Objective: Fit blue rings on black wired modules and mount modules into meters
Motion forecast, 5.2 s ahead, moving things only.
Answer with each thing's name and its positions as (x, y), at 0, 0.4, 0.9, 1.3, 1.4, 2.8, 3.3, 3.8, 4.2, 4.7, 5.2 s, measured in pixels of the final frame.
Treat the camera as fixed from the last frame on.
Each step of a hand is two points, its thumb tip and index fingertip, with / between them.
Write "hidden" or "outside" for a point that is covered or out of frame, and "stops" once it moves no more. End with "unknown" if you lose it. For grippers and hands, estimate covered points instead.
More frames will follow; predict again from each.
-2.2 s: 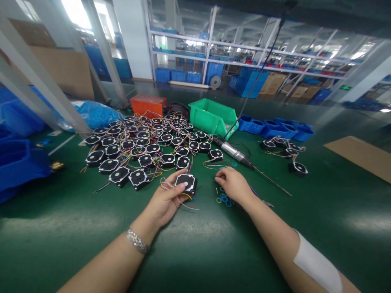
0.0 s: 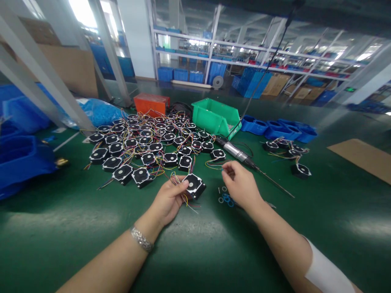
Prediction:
black square module with colored wires: (194, 186) (194, 190) (196, 202) (196, 200) (194, 197) (200, 210) (200, 214) (183, 188) (177, 180) (173, 170) (173, 170)
black square module with colored wires: (302, 170) (302, 170) (302, 170) (302, 170) (302, 170) (302, 170) (302, 170) (302, 170) (305, 166) (308, 167) (196, 195)
left hand: (190, 182)/(189, 179) (190, 187)/(190, 180) (197, 197)/(195, 189) (195, 194)/(193, 188) (193, 191)/(190, 186) (202, 203)/(194, 199) (203, 207)/(195, 198) (185, 180)/(177, 179) (175, 176)/(171, 169) (192, 194)/(191, 182) (203, 204)/(202, 182)
right hand: (222, 174)/(220, 173) (221, 190)/(222, 193) (207, 187)/(205, 187) (205, 188)/(200, 188) (206, 187)/(199, 185) (204, 194)/(203, 188) (204, 196)/(201, 190) (232, 161)/(232, 162) (296, 166)/(305, 160) (301, 164)/(308, 163) (206, 182)/(202, 184)

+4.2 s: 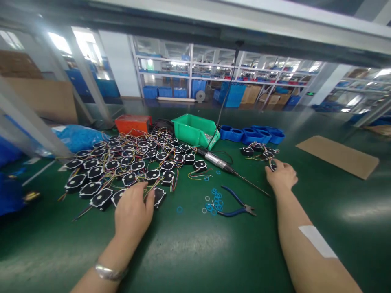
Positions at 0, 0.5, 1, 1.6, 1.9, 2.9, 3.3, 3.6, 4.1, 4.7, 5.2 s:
black square module with colored wires: (156, 197) (152, 187) stops
black square module with colored wires: (273, 166) (275, 166) (171, 208) (167, 204) (173, 206) (172, 207) (170, 205) (172, 206) (173, 205) (174, 208) (175, 208)
small blue ring: (180, 209) (180, 209) (180, 207) (181, 204) (173, 210) hidden hidden (170, 211) (171, 210) hidden hidden
left hand: (154, 193)/(151, 186) (173, 208)/(173, 196) (179, 216)/(180, 194) (161, 194)/(170, 199) (169, 198)/(178, 202) (177, 202)/(176, 201) (173, 202)/(174, 198) (172, 199)/(175, 196) (170, 198)/(176, 194) (178, 207)/(178, 197) (183, 218)/(179, 200)
right hand: (267, 167)/(274, 160) (270, 164)/(277, 162) (181, 194)/(180, 197) (182, 202)/(183, 204) (177, 206)/(178, 209) (208, 180)/(208, 178) (211, 181)/(211, 182) (217, 198)/(214, 201) (213, 200)/(211, 202) (212, 205)/(209, 207) (220, 201)/(217, 204)

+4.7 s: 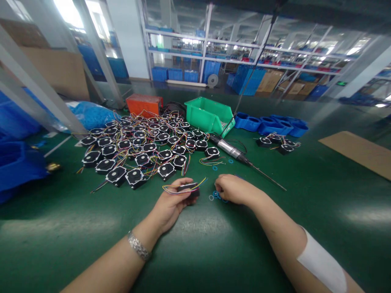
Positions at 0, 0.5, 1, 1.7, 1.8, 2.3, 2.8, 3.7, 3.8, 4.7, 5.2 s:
black square module with colored wires: (189, 191) (191, 191) (191, 192) (195, 198) (195, 199) (194, 197) (193, 196) (185, 184) (184, 184) (191, 191) (194, 199)
left hand: (193, 191)/(192, 181) (198, 202)/(193, 184) (193, 203)/(193, 179) (197, 212)/(198, 184) (197, 212)/(198, 185) (196, 209)/(197, 183) (195, 208)/(196, 183) (192, 195)/(184, 178) (193, 194)/(184, 178) (192, 196)/(189, 179) (193, 196)/(191, 185)
right hand: (224, 193)/(221, 194) (234, 190)/(230, 192) (210, 192)/(210, 192) (209, 193)/(205, 194) (209, 194)/(205, 194) (207, 192)/(205, 194) (207, 190)/(205, 192) (195, 188)/(198, 191) (195, 188)/(198, 192) (209, 176)/(205, 172) (202, 183)/(201, 185)

